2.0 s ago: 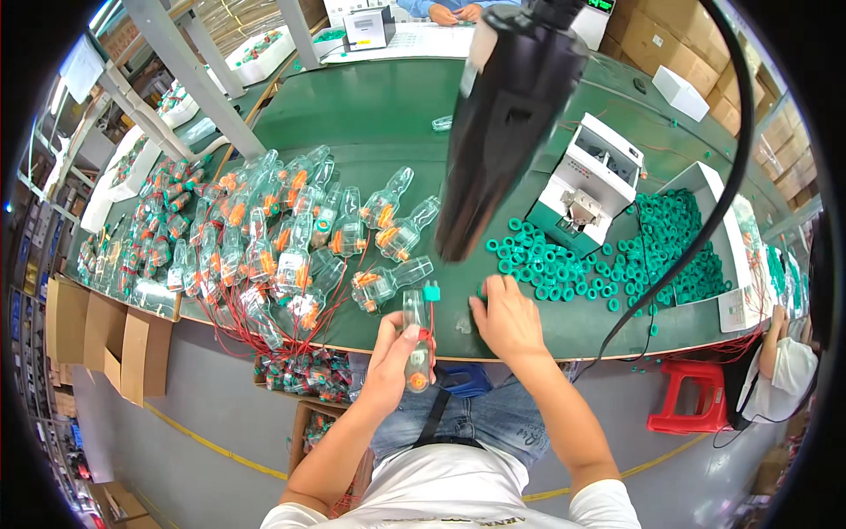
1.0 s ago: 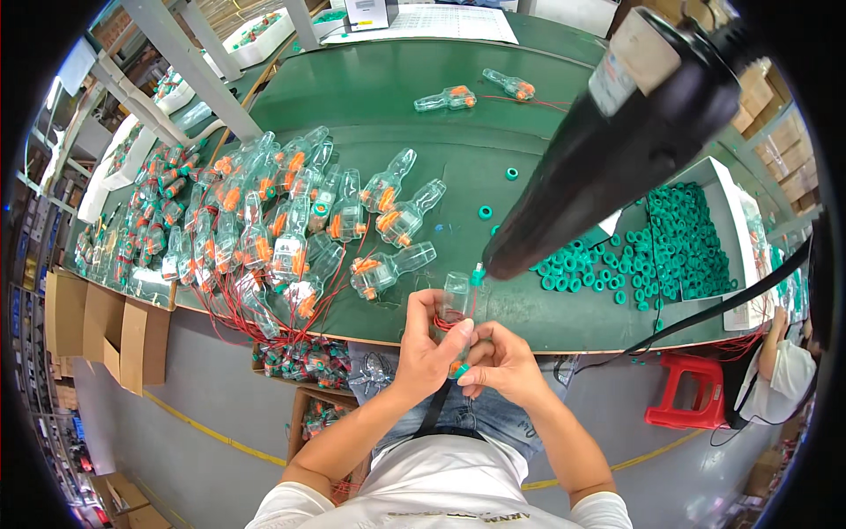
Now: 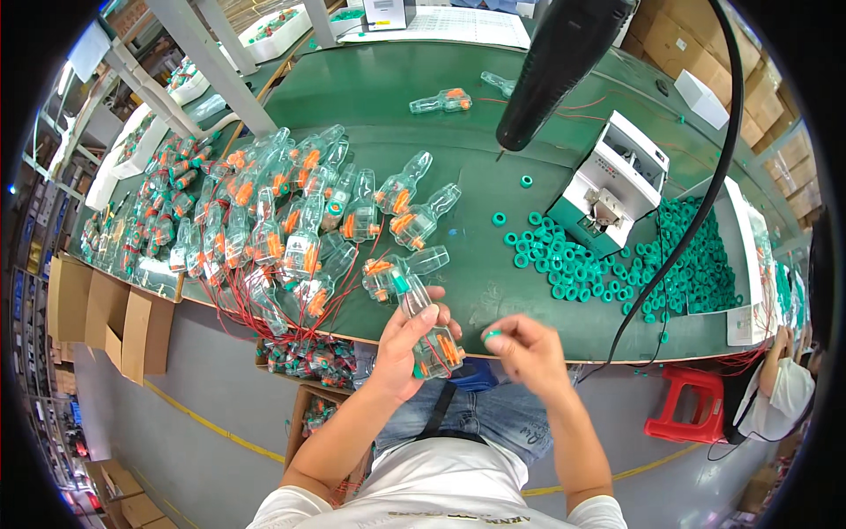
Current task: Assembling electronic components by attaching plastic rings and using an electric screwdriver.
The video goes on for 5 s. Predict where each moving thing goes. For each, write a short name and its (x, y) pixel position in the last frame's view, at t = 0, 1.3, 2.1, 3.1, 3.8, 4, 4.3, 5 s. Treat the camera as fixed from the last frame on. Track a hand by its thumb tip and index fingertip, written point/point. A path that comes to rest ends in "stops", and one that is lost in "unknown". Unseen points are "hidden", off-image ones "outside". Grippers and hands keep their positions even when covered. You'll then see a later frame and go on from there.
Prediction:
clear plastic device with red wire: (428, 331) (340, 409) hidden hidden hidden hidden hidden hidden
left hand: (429, 310)/(441, 296) (334, 397)/(333, 395) (196, 298)/(189, 299) (442, 236)/(448, 227) (405, 117)/(397, 113) (385, 154)/(381, 147) (374, 240)/(388, 223) (472, 343)/(470, 329)
right hand: (494, 336)/(494, 331) (438, 387)/(439, 383) (476, 325)/(489, 273) (543, 183)/(531, 174) (405, 410)/(402, 404) (404, 425)/(398, 417) (567, 226)/(614, 173) (498, 325)/(484, 320)

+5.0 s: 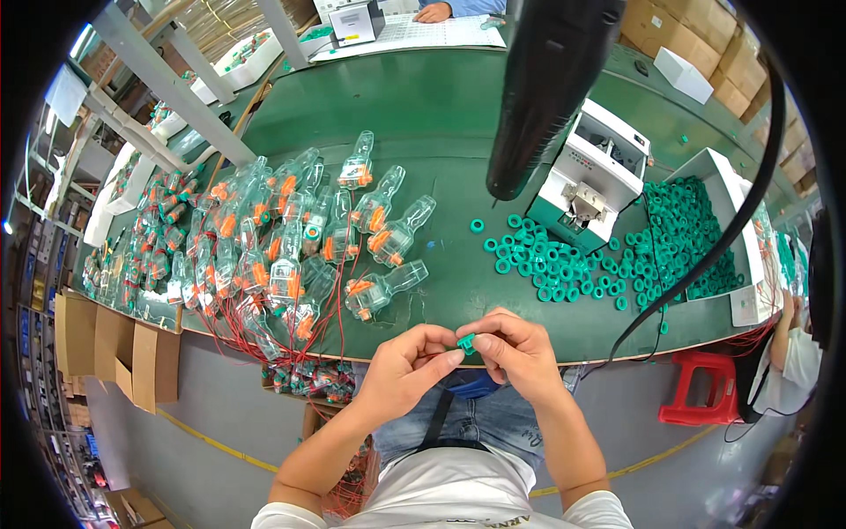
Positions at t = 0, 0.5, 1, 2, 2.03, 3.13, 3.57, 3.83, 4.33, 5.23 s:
black electric screwdriver: (549, 86) (549, 86) (549, 86) (584, 223) (584, 224) (671, 231) (668, 187) (484, 68) stops
clear plastic device with red wire: (358, 163) (358, 163) (358, 163) (358, 163) (358, 163) (358, 163) (360, 131) (406, 212) (396, 358) (426, 436)
left hand: (453, 355)/(451, 342) (469, 371)/(474, 347) (470, 352)/(470, 331) (510, 318)/(509, 303) (510, 318)/(509, 303) (539, 379)/(536, 366) (369, 153)/(343, 145) (420, 249)/(401, 210) (400, 392)/(384, 361) (404, 445)/(391, 412)
right hand: (475, 336)/(463, 332) (479, 366)/(484, 363) (409, 303)/(480, 139) (600, 258)/(570, 182) (596, 263)/(570, 179) (683, 278)/(655, 167) (641, 218)/(660, 183) (414, 343)/(436, 285) (426, 448)/(422, 445) (438, 435)/(437, 423)

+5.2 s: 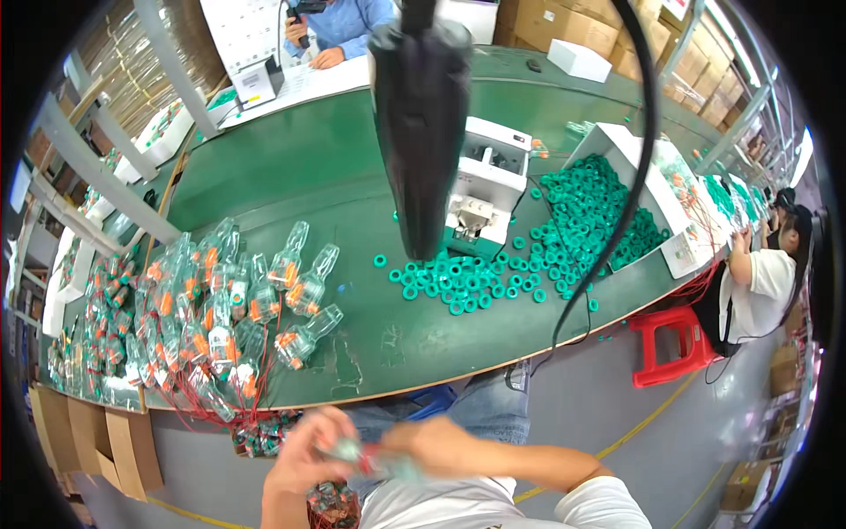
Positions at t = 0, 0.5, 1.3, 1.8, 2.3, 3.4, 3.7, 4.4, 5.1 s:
clear plastic device with red wire: (370, 460) (368, 453) (398, 380) (403, 380) (410, 407) (421, 349) (404, 359) (394, 393) (395, 403)
green plastic ring: hidden hidden hidden hidden hidden (433, 396) (418, 398) (393, 431) hidden
left hand: (356, 473)/(335, 445) (366, 469)/(344, 448) (414, 401)/(407, 357) (421, 388)/(390, 350) (427, 430)/(425, 403) (435, 352)/(420, 338) (400, 351)/(406, 341) (390, 374)/(405, 370) (388, 391)/(405, 387)
right hand: (389, 459)/(386, 448) (380, 450)/(386, 443) (431, 399)/(432, 392) (421, 415)/(437, 372) (454, 377)/(452, 353) (434, 397)/(436, 375) (428, 381)/(431, 365) (433, 415)/(433, 405) (434, 413)/(434, 417)

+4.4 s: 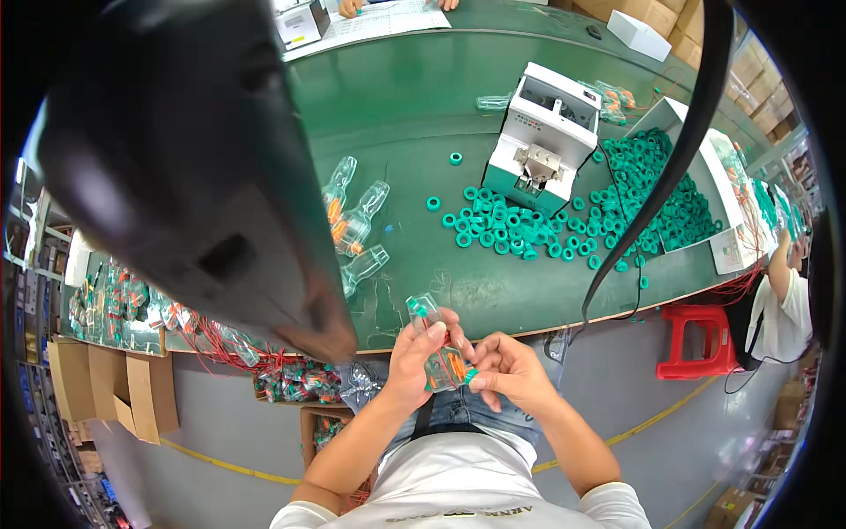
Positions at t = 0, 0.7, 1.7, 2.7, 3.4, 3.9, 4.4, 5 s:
clear plastic device with red wire: (439, 346) (438, 358) (436, 392) hidden hidden hidden hidden hidden
clear plastic device with red wire: (494, 102) (494, 102) (494, 102) (494, 102) (406, 116) (373, 155) stops
green plastic ring: (471, 377) hidden (470, 421) hidden hidden hidden hidden hidden
left hand: (435, 325)/(451, 322) (432, 344)/(450, 341) (450, 391)/(456, 385) (271, 405)/(265, 407) (468, 104)/(484, 102) (359, 210)/(364, 209) (443, 137)/(453, 144) (264, 48)/(268, 56)
right hand: (474, 374)/(474, 363) (474, 373)/(472, 376) (467, 419)/(460, 409) (504, 344)/(502, 340) (507, 283)/(506, 277) (509, 103)/(496, 95) (430, 194)/(427, 179) (414, 376)/(388, 366)

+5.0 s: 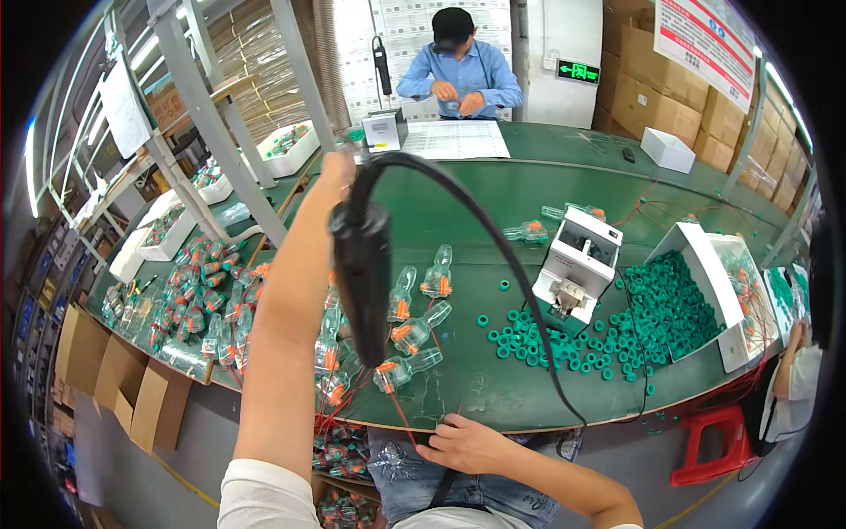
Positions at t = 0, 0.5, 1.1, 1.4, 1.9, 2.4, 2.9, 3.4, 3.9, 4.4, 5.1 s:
black electric screwdriver: (362, 275) (362, 275) (615, 224) (603, 287) (585, 364) (613, 349) (646, 285) (524, 175) stops
clear plastic device with red wire: (438, 274) (438, 274) (438, 274) (438, 274) (438, 274) (438, 274) (436, 264) (440, 346) (458, 483) stops
left hand: (355, 152)/(357, 160) (448, 372)/(453, 352) (513, 416)/(517, 400) (511, 416)/(516, 399) (515, 417)/(511, 407) (522, 415)/(516, 407) (445, 276)/(419, 268) (450, 369)/(432, 343) (446, 494)/(453, 473) (442, 488)/(441, 466) (435, 487)/(437, 464)
right hand: (443, 456)/(422, 445) (504, 251)/(578, 183) (594, 237)/(600, 222) (587, 302)/(574, 272) (561, 388)/(553, 321) (589, 378)/(584, 302) (616, 324)/(625, 279) (477, 435)/(472, 437) (481, 465)/(477, 459) (475, 481)/(468, 478) (465, 473)/(462, 465)

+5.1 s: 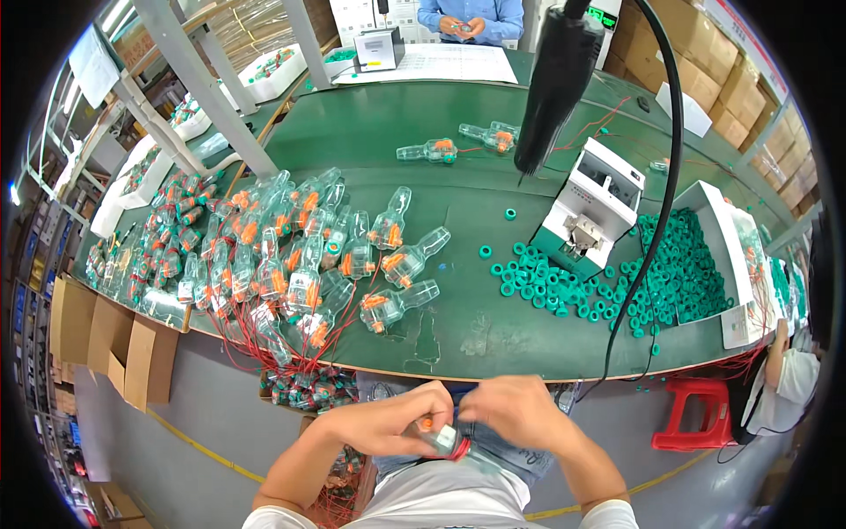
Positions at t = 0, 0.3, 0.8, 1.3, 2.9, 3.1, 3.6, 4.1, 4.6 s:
clear plastic device with red wire: (452, 444) (447, 393) (454, 370) (456, 365) (435, 342) (425, 343) (430, 337) (447, 349) (409, 404)
green plastic ring: hidden hidden hidden hidden (442, 385) (419, 385) (426, 380) hidden hidden
green plastic ring: hidden hidden hidden hidden hidden hidden (480, 336) (469, 384) (452, 443)
left hand: (432, 444)/(435, 419) (448, 416)/(445, 385) (459, 394)/(458, 350) (469, 377)/(453, 347) (438, 343)/(439, 325) (424, 335)/(433, 318) (434, 333)/(438, 313) (454, 347)/(458, 323) (431, 423)/(426, 389)
right hand: (464, 428)/(461, 419) (458, 427)/(471, 422) (477, 390)/(477, 375) (477, 404)/(485, 388) (488, 312)/(493, 301) (489, 275)/(502, 272) (487, 339)/(492, 328) (473, 376)/(472, 369) (457, 433)/(458, 419)

